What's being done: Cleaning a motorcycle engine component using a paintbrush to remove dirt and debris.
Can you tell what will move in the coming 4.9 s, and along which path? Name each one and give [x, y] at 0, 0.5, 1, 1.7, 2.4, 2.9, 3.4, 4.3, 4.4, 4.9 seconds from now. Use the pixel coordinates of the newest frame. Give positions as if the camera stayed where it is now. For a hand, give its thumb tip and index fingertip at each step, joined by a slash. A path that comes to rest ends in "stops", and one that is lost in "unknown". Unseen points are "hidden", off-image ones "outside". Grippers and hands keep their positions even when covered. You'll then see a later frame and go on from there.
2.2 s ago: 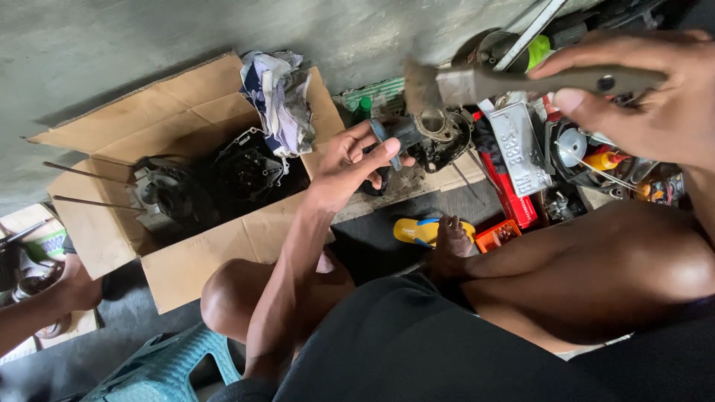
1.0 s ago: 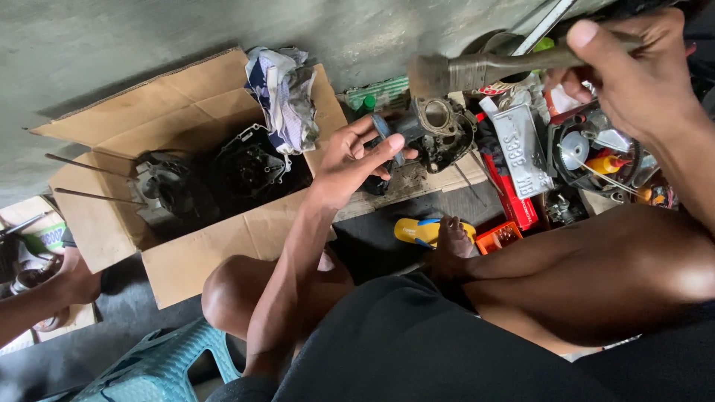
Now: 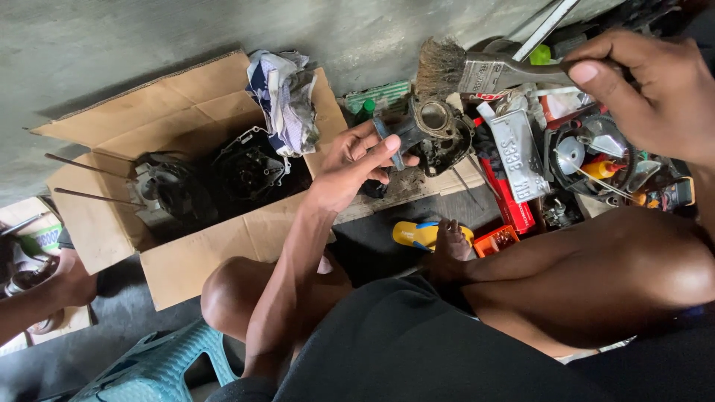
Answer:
left hand: [396, 144]/[405, 131] [394, 148]/[403, 137] [391, 146]/[371, 157] [392, 148]/[396, 142] [390, 149]/[388, 149] [388, 149]/[365, 158] [389, 148]/[396, 143] [386, 149]/[356, 160] [386, 149]/[356, 160] [391, 149]/[379, 151]
right hand: [579, 68]/[574, 61] [573, 74]/[570, 60] [579, 70]/[574, 58] [572, 72]/[570, 61] [574, 70]/[573, 53] [575, 70]/[574, 55] [574, 74]/[576, 55] [570, 77]/[571, 58] stops

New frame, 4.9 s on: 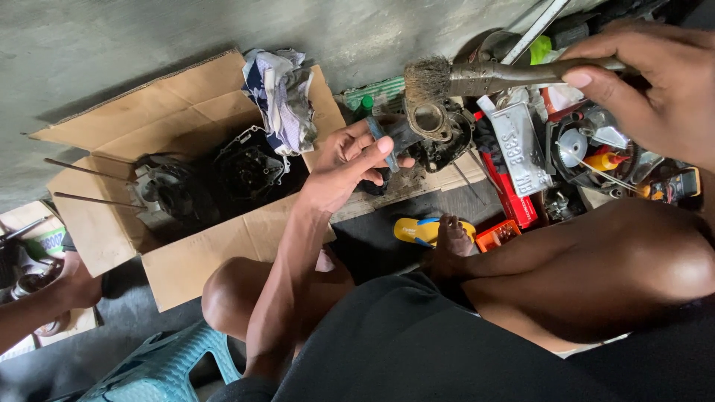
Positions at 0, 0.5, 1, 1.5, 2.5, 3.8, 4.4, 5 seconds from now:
dirty paintbrush: [520, 75] [528, 74] [529, 74] [527, 82] [522, 78] [521, 75] [520, 86] [532, 83]
left hand: [388, 147]/[377, 150] [390, 149]/[355, 158] [392, 150]/[359, 158] [396, 151]/[401, 134] [393, 148]/[369, 155] [388, 147]/[352, 158] [389, 149]/[366, 154] [398, 153]/[399, 138]

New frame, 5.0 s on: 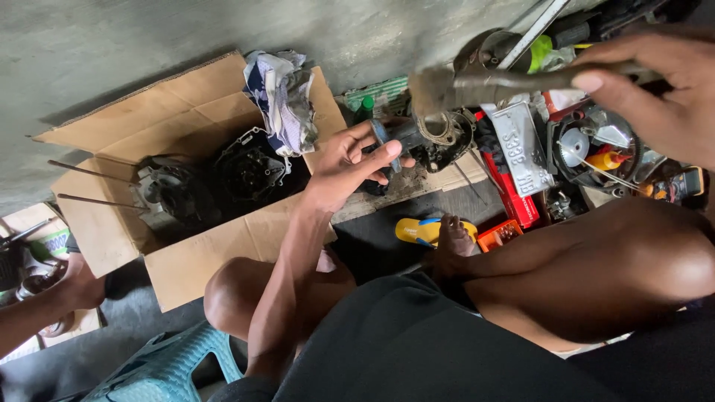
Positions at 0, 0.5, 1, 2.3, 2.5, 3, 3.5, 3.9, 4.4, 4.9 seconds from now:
dirty paintbrush: [531, 82] [529, 80] [541, 63] [531, 79] [525, 76] [528, 77] [502, 98] [501, 95] [490, 96] [489, 98]
flanged metal intake manifold pipe: [409, 135] [410, 135] [412, 136] [413, 134] [410, 132] [410, 131] [388, 128] stops
left hand: [398, 152]/[399, 137] [398, 154]/[399, 140] [400, 154]/[399, 143] [402, 156]/[401, 131] [403, 154]/[399, 125] [403, 149]/[397, 139] [397, 139]/[376, 131] [397, 138]/[373, 133] [401, 140]/[368, 124] [401, 139]/[369, 125]
right hand: [582, 79]/[580, 56] [572, 74]/[574, 57] [580, 61]/[586, 45] [567, 70]/[574, 54] [556, 73]/[565, 59] [564, 71]/[569, 56] [540, 91]/[545, 76] [539, 84]/[546, 70] [526, 87]/[530, 76] [524, 92]/[531, 84]

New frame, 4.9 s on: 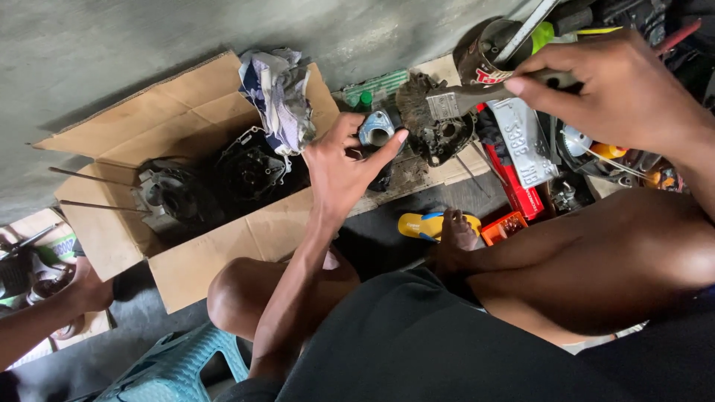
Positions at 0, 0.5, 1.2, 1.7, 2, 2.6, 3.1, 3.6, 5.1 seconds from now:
dirty paintbrush: [489, 93] [502, 92] [526, 72] [533, 67] [524, 72] [533, 73] [531, 74] [523, 76] [523, 83]
left hand: [400, 136]/[368, 122] [387, 128]/[368, 127] [371, 119]/[361, 126] [360, 111]/[358, 130] [361, 113]/[372, 115] [362, 116]/[356, 133] [357, 115]/[361, 119] stops
right hand: [524, 85]/[531, 78] [543, 81]/[541, 67] [561, 65]/[565, 52] [576, 55]/[576, 42] [566, 57]/[566, 44] [577, 59]/[576, 45] [584, 65]/[583, 52] [573, 66]/[576, 51] [568, 77]/[575, 53]

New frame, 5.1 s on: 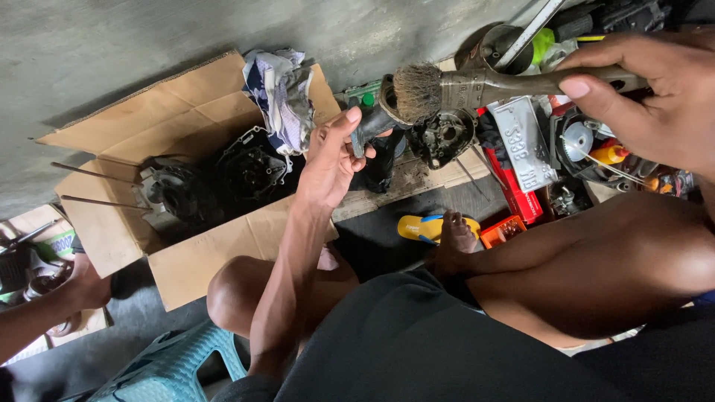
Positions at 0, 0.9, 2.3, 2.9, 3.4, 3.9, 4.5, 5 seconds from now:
dirty paintbrush: [522, 86] [519, 90] [521, 98] [524, 96] [530, 98] [528, 95] [532, 93] [530, 102]
right hand: [566, 80]/[573, 57] [563, 85]/[571, 64] [566, 96]/[567, 77] [565, 99]/[565, 77] [569, 102]/[569, 80] stops

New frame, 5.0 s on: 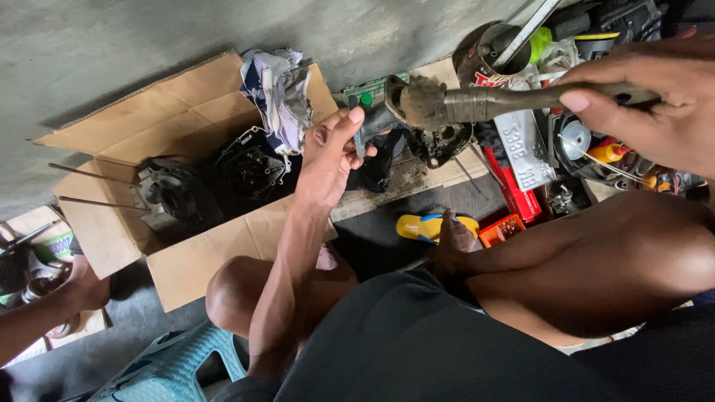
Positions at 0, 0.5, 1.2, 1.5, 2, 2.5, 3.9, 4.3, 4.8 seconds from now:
dirty paintbrush: [528, 99] [531, 91] [531, 91] [534, 92] [531, 94] stops
right hand: [570, 100]/[568, 79] [570, 98]/[569, 72] [574, 96]/[575, 71] [577, 97]/[579, 70] [573, 95]/[573, 74] [572, 93]/[571, 75] [572, 87]/[573, 66] [577, 85]/[577, 65] [572, 92]/[573, 69]

